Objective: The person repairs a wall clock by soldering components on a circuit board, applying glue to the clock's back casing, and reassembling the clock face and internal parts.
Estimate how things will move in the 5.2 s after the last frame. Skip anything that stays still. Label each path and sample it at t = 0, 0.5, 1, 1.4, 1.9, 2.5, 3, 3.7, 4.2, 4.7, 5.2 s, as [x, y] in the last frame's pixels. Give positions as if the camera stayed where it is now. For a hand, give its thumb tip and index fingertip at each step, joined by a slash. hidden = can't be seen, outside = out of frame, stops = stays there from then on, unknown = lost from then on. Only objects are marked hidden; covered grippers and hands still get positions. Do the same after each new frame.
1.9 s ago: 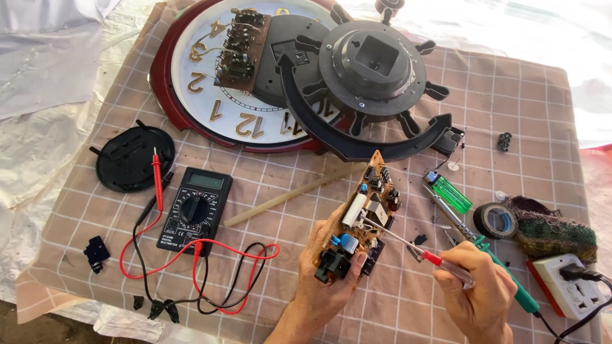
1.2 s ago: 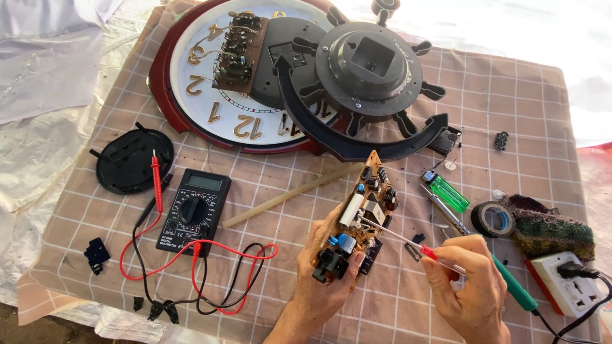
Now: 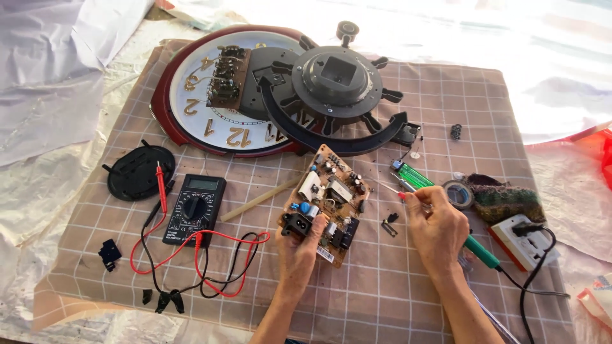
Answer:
brown circuit board with white heatsink: [326, 205] [326, 209] [328, 212] [325, 209] [328, 206] [329, 207] [327, 206] [328, 216] [336, 227] [338, 227] [300, 216]
green-handled soldering iron: [465, 240] [465, 240] [472, 210] [409, 270] [390, 260] [393, 261] [428, 258] [404, 232] [398, 219] stops
left hand: [323, 220]/[311, 195] [318, 225]/[309, 202] [302, 230]/[299, 200] [305, 231]/[299, 201] [311, 235]/[300, 202] [310, 236]/[299, 202] [309, 228]/[301, 201] [303, 240]/[293, 208] [327, 277]/[305, 227] [331, 282]/[308, 228] [286, 259]/[264, 221]
right hand: [407, 195]/[417, 197] [480, 213]/[482, 207] [487, 239]/[495, 229] [435, 298]/[437, 287] [409, 287]/[415, 278] [417, 286]/[431, 269] [482, 296]/[472, 270] [423, 279]/[430, 258] [363, 234]/[364, 219] [357, 235]/[359, 228] [463, 244]/[468, 239]

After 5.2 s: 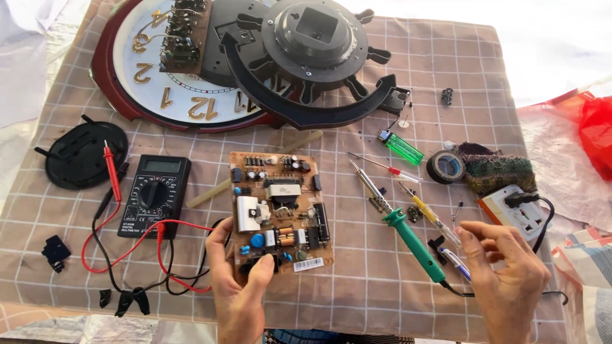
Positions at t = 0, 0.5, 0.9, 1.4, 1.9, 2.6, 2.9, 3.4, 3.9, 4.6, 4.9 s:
brown circuit board with white heatsink: [280, 212] [295, 211] [296, 212] [288, 203] [288, 188] [290, 188] [294, 187] stops
green-handled soldering iron: [397, 220] [397, 220] [397, 220] [397, 220] [397, 220] [397, 220] [397, 220] [397, 220] [413, 200] [412, 233] [404, 232]
yellow and clear tester screwdriver: [429, 213] [460, 201] [396, 233] [418, 203] [405, 173] [411, 170] [421, 168] [389, 169] stops
left hand: [266, 264]/[239, 219] [275, 262]/[251, 214] [274, 258]/[246, 213] [276, 261]/[244, 210] [290, 240]/[257, 197] [291, 240]/[262, 198] [291, 238]/[260, 196] [294, 237]/[263, 196] stops
right hand: [461, 235]/[466, 228] [477, 226]/[487, 224] [414, 250]/[422, 239] [438, 215]/[449, 205] [434, 182]/[429, 176] [440, 178]/[440, 167] [443, 180]/[444, 168] [438, 188]/[442, 171] [453, 235]/[456, 217] [479, 260]/[480, 245] [446, 259]/[447, 238]

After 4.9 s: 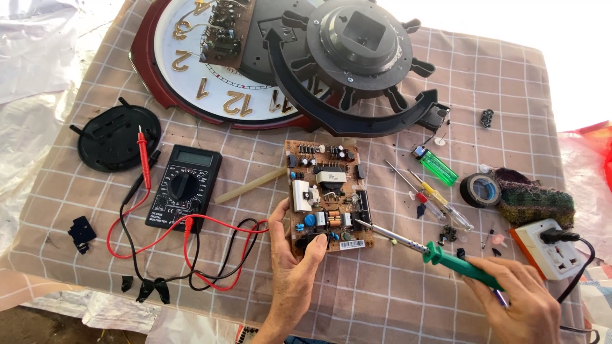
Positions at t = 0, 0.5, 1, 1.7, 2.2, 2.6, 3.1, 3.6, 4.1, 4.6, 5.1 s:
green-handled soldering iron: [435, 254] [434, 252] [486, 213] [424, 177] [417, 175] [418, 181] [421, 186] [414, 187] [417, 187] [417, 195] [421, 190]
right hand: [469, 284]/[473, 263] [454, 275]/[457, 250] [519, 201]/[550, 208] [455, 175]/[444, 169] [449, 176]/[446, 174] [443, 182]/[450, 170] [451, 186]/[453, 186] [438, 188]/[440, 182] [441, 187]/[446, 179] [435, 205]/[441, 190] [440, 194]/[445, 183]

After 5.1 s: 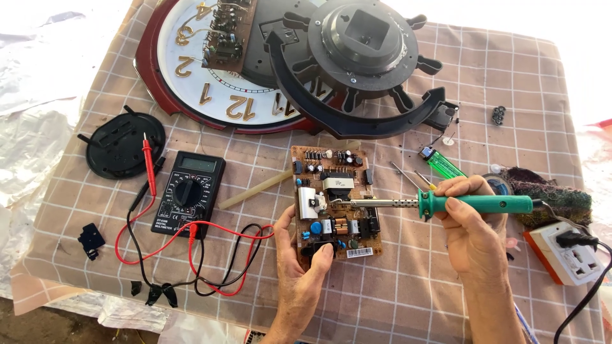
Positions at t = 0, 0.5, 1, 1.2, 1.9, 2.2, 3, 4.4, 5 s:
green-handled soldering iron: [429, 204] [428, 204] [433, 201] [444, 200] [438, 199] [436, 201] [442, 196] [445, 191] [434, 195]
right hand: [451, 204]/[457, 192] [450, 202]/[453, 193] [459, 193]/[463, 189] [469, 192]/[472, 190] [464, 194]/[466, 191] [454, 201]/[465, 189] [467, 193]/[476, 184] [472, 186]/[481, 181] [460, 188]/[469, 182]

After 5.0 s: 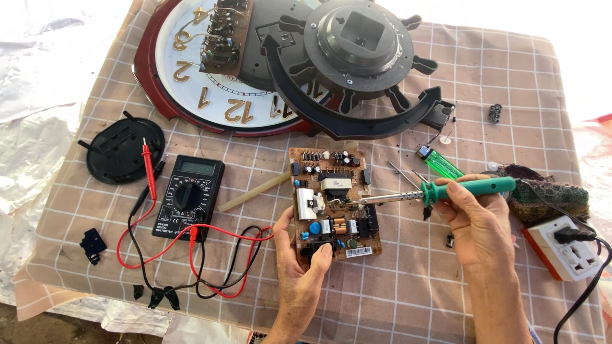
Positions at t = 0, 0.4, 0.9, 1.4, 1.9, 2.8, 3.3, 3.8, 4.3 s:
right hand: [457, 186]/[466, 180] [463, 183]/[471, 183] [462, 183]/[469, 180] [464, 184]/[470, 178] [455, 187]/[465, 179] [457, 189]/[468, 179] [471, 184]/[478, 179] [462, 188]/[472, 181] [464, 184]/[472, 179]

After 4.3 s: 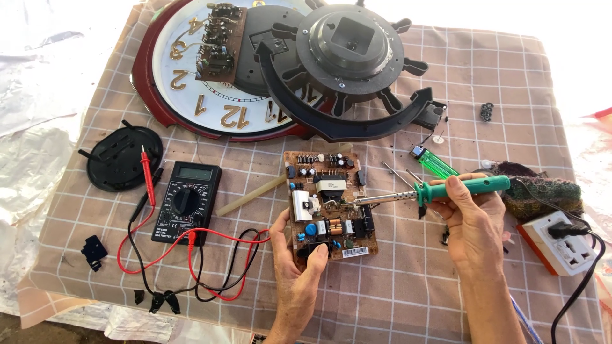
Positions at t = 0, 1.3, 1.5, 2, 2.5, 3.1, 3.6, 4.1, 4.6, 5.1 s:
green-handled soldering iron: [427, 193] [425, 187] [428, 188] [430, 192] [424, 191] [444, 188] [461, 201] [469, 189] [463, 201] [438, 254]
left hand: [321, 253]/[294, 209] [318, 253]/[292, 209] [319, 253]/[291, 209] [319, 253]/[291, 210] [319, 252]/[293, 209] [321, 250]/[291, 213] [395, 237]/[373, 196] [405, 245]/[404, 240] [352, 269]/[350, 256] [341, 316]/[344, 307]
right hand: [455, 182]/[464, 176] [447, 186]/[449, 167] [448, 186]/[453, 180] [445, 196]/[452, 164] [441, 191]/[445, 179] [466, 181]/[467, 174] [477, 188]/[470, 185] [482, 183]/[473, 177] [491, 191]/[487, 179] [455, 284]/[462, 238]

